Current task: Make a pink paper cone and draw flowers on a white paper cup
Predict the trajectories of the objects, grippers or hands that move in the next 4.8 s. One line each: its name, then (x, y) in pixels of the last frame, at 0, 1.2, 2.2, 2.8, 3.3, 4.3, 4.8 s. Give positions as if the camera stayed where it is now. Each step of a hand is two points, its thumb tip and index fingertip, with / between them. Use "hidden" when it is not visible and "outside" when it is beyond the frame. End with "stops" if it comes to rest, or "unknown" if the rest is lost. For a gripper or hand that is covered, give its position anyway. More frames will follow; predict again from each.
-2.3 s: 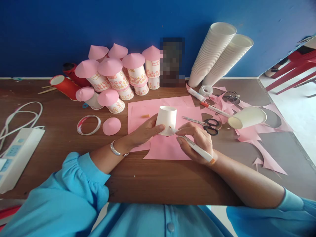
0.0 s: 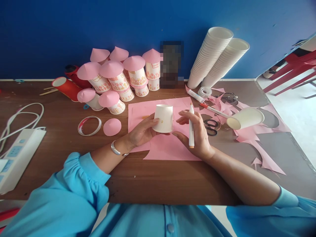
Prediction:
white marker with orange end: (192, 126) (189, 150) (188, 149) (188, 148) (187, 153) (189, 134) (184, 138)
left hand: (159, 118)/(169, 117) (163, 121)/(171, 117) (165, 124)/(169, 118) (165, 124)/(169, 118) (165, 123)/(168, 120) (161, 123)/(171, 119) (160, 120)/(170, 118)
right hand: (173, 131)/(180, 113) (175, 141)/(174, 140) (175, 140)/(175, 138) (174, 140)/(175, 139) (174, 141)/(174, 145) (180, 128)/(173, 120) (171, 135)/(172, 119)

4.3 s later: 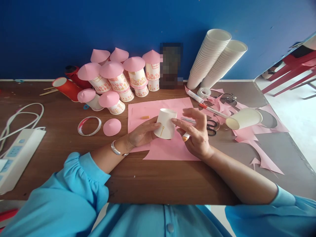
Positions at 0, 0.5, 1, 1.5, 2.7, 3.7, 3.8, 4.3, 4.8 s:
white marker with orange end: (188, 134) (183, 138) (190, 140) (194, 139) (191, 144) stops
left hand: (161, 123)/(171, 119) (159, 120)/(170, 118) (168, 133)/(166, 116) stops
right hand: (180, 128)/(172, 120) (170, 135)/(171, 119) (178, 139)/(173, 123) (184, 137)/(183, 133) (183, 141)/(180, 138) stops

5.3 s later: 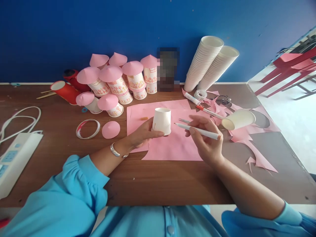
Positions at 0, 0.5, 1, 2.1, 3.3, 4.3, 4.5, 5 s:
white marker with orange end: (197, 131) (193, 139) (194, 138) (190, 143) (190, 144) (190, 144) (189, 144) (187, 148)
right hand: (191, 128)/(189, 117) (185, 137)/(181, 136) (187, 136)/(182, 135) (183, 141)/(179, 138) (183, 141)/(178, 138) (182, 141)/(178, 139) (182, 142)/(177, 140) (180, 146)/(176, 142)

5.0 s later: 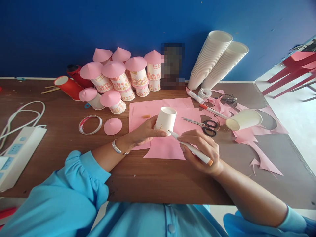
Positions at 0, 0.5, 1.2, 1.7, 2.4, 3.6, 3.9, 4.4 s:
white paper cup with orange marks: (166, 120) (172, 130) (168, 123) (170, 127) (166, 123) stops
white marker with orange end: (191, 147) (195, 141) (203, 126) (193, 124) (196, 154) (193, 150) stops
left hand: (168, 135)/(171, 123) (168, 136)/(171, 119) (170, 133)/(167, 121) (173, 144)/(177, 125) (176, 139)/(171, 120) stops
right hand: (183, 144)/(179, 141) (187, 141)/(182, 134) (184, 139)/(193, 118) (176, 138)/(181, 118) (186, 152)/(177, 141) (184, 144)/(181, 143) stops

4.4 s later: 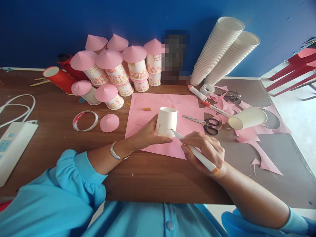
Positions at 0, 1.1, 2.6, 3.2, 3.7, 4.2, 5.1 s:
white marker with orange end: (194, 151) (205, 149) (203, 149) (213, 135) (198, 123) (214, 142) (204, 150)
left hand: (176, 140)/(173, 119) (171, 135)/(175, 118) (166, 139)/(174, 123) (164, 138)/(175, 123) (169, 150)/(177, 119) (171, 141)/(174, 123) (166, 140)/(176, 126)
right hand: (184, 144)/(182, 144) (193, 141)/(190, 142) (191, 141)/(189, 143) (195, 137)/(197, 126) (178, 135)/(183, 117) (201, 146)/(202, 123) (192, 145)/(191, 144)

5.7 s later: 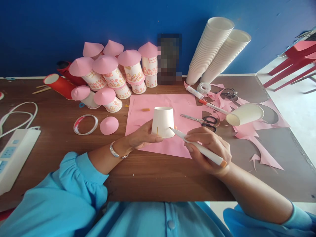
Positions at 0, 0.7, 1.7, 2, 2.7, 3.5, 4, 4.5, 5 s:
white marker with orange end: (198, 146) (211, 139) (207, 131) (206, 144) (200, 146) (198, 145) (201, 149) (190, 122) (202, 125)
right hand: (187, 142)/(186, 142) (198, 142)/(193, 136) (191, 138)/(197, 118) (195, 141)/(190, 139) (189, 143)/(187, 141) (188, 143)/(186, 141) (190, 147)/(185, 146) (171, 141)/(179, 118) (184, 140)/(189, 121)

